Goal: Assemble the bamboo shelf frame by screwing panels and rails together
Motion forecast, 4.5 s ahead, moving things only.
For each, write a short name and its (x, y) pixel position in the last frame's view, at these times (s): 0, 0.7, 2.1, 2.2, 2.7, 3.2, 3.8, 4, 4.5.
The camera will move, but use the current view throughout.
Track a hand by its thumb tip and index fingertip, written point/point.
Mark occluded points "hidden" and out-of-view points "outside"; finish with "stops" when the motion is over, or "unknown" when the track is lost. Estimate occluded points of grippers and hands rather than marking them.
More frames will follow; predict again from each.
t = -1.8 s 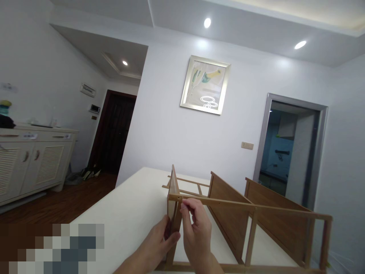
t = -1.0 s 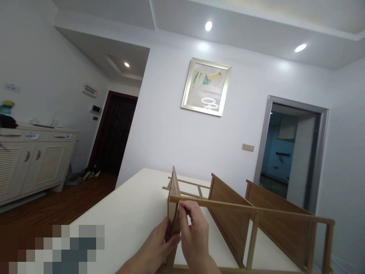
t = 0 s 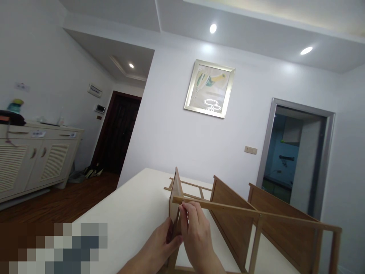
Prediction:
right hand: (184, 209)/(180, 206) (183, 203)/(182, 209) (184, 206)/(182, 206) (183, 206)/(182, 207) (186, 206)/(185, 202) (185, 205)/(182, 203) (180, 203)/(185, 213) (181, 206)/(185, 208) (184, 205)/(182, 204)

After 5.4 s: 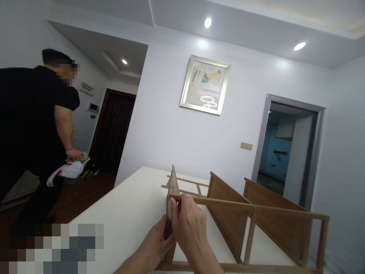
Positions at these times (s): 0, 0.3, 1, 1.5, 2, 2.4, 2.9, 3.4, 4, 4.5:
right hand: (175, 199)/(177, 205) (180, 200)/(177, 203) (177, 197)/(179, 205) (182, 200)/(178, 203) (180, 197)/(178, 205) (178, 202)/(181, 210) (181, 202)/(180, 206) (181, 202)/(178, 205) (181, 203)/(177, 205) (183, 210)/(185, 222)

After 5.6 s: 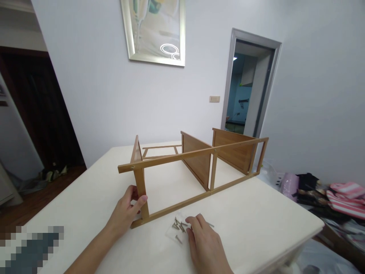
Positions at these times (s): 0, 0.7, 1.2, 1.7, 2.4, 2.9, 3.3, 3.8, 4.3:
small brass screw: hidden hidden hidden (186, 227) (166, 197) (151, 205) (150, 208) (149, 207) (149, 203)
left hand: (146, 193)/(143, 192) (146, 196)/(143, 192) (146, 194)/(142, 191) (146, 194)/(143, 193) (149, 197)/(142, 194) (149, 198)/(143, 196) (141, 223)/(142, 207) (143, 220)/(143, 211) (143, 216)/(142, 210)

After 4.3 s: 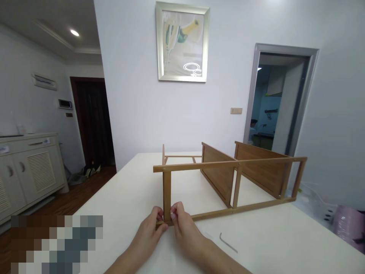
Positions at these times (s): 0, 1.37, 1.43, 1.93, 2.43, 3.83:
bamboo shelf frame: (226, 183) (227, 180) (227, 180) (230, 183) (233, 182) (226, 177)
small brass screw: (171, 212) hidden hidden hidden hidden (175, 195)
left hand: (164, 224)/(163, 217) (166, 222)/(161, 218) (166, 220)/(161, 218) (168, 213)/(166, 215) (170, 204)/(172, 207) (163, 206)/(165, 203)
right hand: (173, 214)/(172, 215) (185, 210)/(180, 201) (183, 211)/(178, 201) (174, 219)/(172, 215) (177, 215)/(175, 208) (178, 199)/(175, 195)

